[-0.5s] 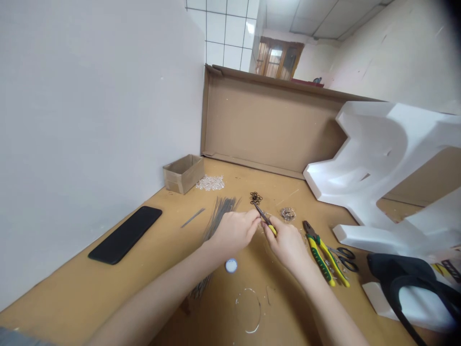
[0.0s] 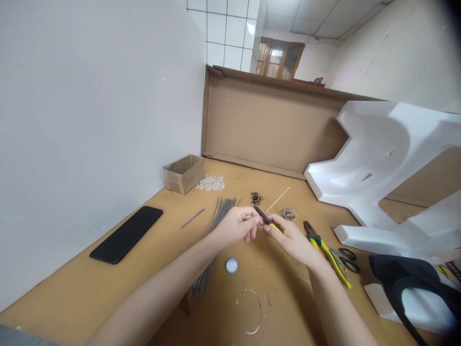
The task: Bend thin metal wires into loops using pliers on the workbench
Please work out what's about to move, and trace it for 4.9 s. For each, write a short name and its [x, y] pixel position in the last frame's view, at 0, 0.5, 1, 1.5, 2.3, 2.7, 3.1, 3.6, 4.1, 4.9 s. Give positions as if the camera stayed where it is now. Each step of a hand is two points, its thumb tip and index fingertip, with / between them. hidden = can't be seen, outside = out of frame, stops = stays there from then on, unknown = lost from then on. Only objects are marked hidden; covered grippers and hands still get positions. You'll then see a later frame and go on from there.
right hand: [267, 225]/[263, 228] [270, 225]/[266, 232] [269, 226]/[262, 229] [269, 227]/[265, 231] [268, 224]/[273, 233] [266, 223]/[268, 230] [270, 222]/[265, 234] [268, 223]/[268, 234] [268, 224]/[265, 231] [267, 227]/[267, 235]

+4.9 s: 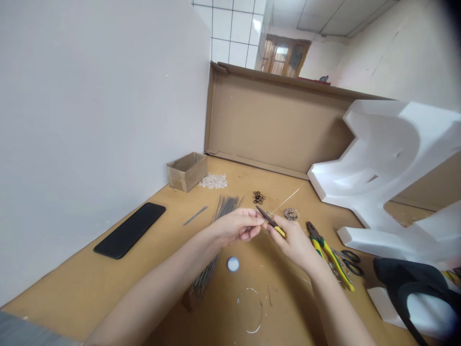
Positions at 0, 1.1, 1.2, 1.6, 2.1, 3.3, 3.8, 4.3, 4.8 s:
yellow-handled needle-nose pliers: [274, 225] [261, 242] [265, 245] stops
thin straight metal wire: [274, 210] [273, 206] [272, 208] [275, 219] stops
left hand: [267, 220]/[267, 228] [255, 214]/[254, 223] [255, 215]/[252, 224] [261, 227]/[254, 235] [261, 227]/[254, 235] [272, 225]/[274, 237] [269, 222]/[263, 238] [273, 223]/[268, 240] [274, 222]/[277, 236]
right hand: [270, 227]/[270, 235] [263, 241]/[262, 235] [268, 233]/[264, 231] [275, 227]/[270, 227] [275, 229]/[269, 227] [273, 220]/[273, 221] [276, 223]/[272, 222] stops

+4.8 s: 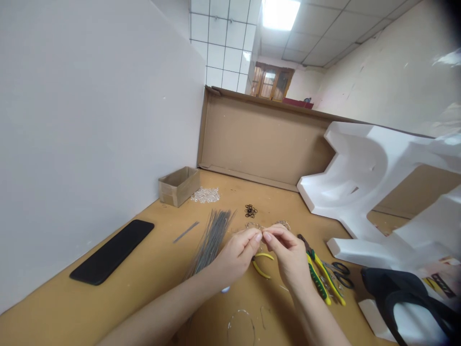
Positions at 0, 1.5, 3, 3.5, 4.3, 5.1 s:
yellow-handled needle-nose pliers: [256, 259] [256, 253] [264, 237] [263, 238] [268, 236] [279, 227]
thin straight metal wire: [262, 232] [256, 229] [255, 232] [252, 233] [255, 227] [259, 228]
left hand: [262, 235]/[266, 249] [248, 222]/[252, 232] [250, 233]/[258, 241] [250, 233]/[257, 242] [245, 222]/[252, 230] [252, 223]/[259, 226]
right hand: [266, 236]/[263, 236] [260, 265]/[258, 252] [263, 244]/[253, 241] [261, 243]/[256, 247] [269, 244]/[259, 244] [264, 235]/[265, 232]

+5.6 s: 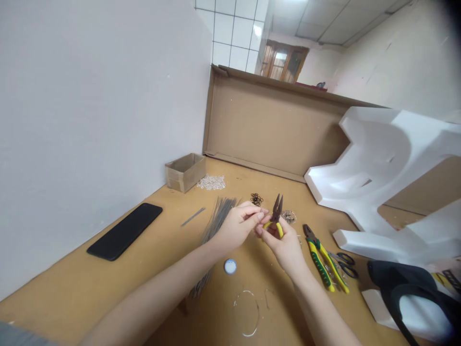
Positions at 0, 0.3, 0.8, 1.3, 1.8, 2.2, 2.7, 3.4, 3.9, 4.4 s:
yellow-handled needle-nose pliers: [274, 222] [275, 222] [294, 217] [321, 217] [321, 222] [320, 223] [334, 213] [328, 207] [283, 223] [276, 228]
thin straight metal wire: [260, 221] [258, 221] [270, 217] [283, 227] [280, 225] [280, 226] [289, 224] [282, 211] [278, 195] [278, 209]
left hand: [263, 214]/[269, 215] [259, 213]/[266, 208] [258, 215]/[266, 216] [267, 228]/[275, 231] [267, 223]/[273, 225] [269, 224]/[266, 224] [272, 230]/[273, 230] [265, 215]/[262, 213] [263, 215]/[261, 217] [267, 221]/[263, 222]
right hand: [259, 228]/[262, 224] [261, 228]/[264, 225] [281, 224]/[282, 220] [302, 222]/[303, 220] [298, 224]/[300, 219] [298, 225]/[298, 222] [310, 218]/[314, 211] [319, 207]/[311, 202] [279, 225]/[272, 226] [272, 233]/[267, 238]

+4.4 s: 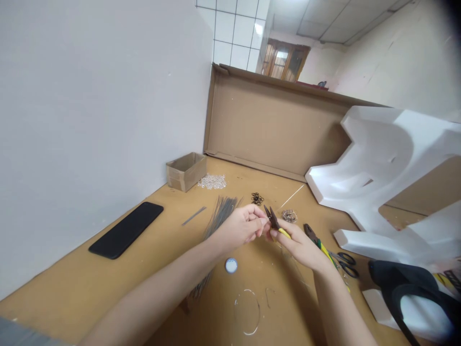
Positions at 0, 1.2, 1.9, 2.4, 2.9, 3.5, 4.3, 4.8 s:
yellow-handled needle-nose pliers: [277, 228] [275, 226] [275, 226] [275, 225] [272, 224] [273, 223] [274, 226] [270, 221]
thin straight metal wire: [279, 209] [276, 215] [276, 214] [277, 212] [278, 209] [276, 207] [277, 208] [268, 214]
right hand: [274, 232]/[269, 238] [276, 232]/[269, 236] [276, 232]/[272, 240] [270, 228]/[270, 238] [264, 226]/[263, 230] [269, 227]/[266, 232] [265, 224]/[269, 235] [265, 220]/[271, 225]

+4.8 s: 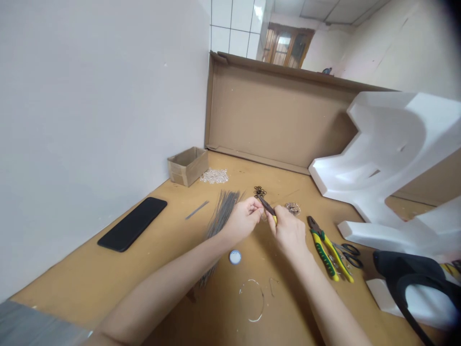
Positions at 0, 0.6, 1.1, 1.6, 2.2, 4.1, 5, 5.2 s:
yellow-handled needle-nose pliers: [273, 213] [275, 211] [276, 210] [288, 212] [270, 230] [268, 231] [265, 243] [265, 241]
thin straight metal wire: [271, 207] [270, 205] [271, 206] [295, 198] [270, 211] [268, 215] [263, 230] [251, 211]
left hand: [265, 209]/[264, 212] [265, 208]/[264, 212] [265, 208]/[263, 212] [254, 201]/[250, 202] [207, 190]/[207, 185] unknown
right hand: [268, 213]/[274, 218] [271, 212]/[276, 220] [272, 211]/[276, 218] [283, 214]/[286, 228] [266, 231]/[265, 238] [265, 232]/[263, 237] [263, 246]/[262, 245] [266, 245]/[266, 242]

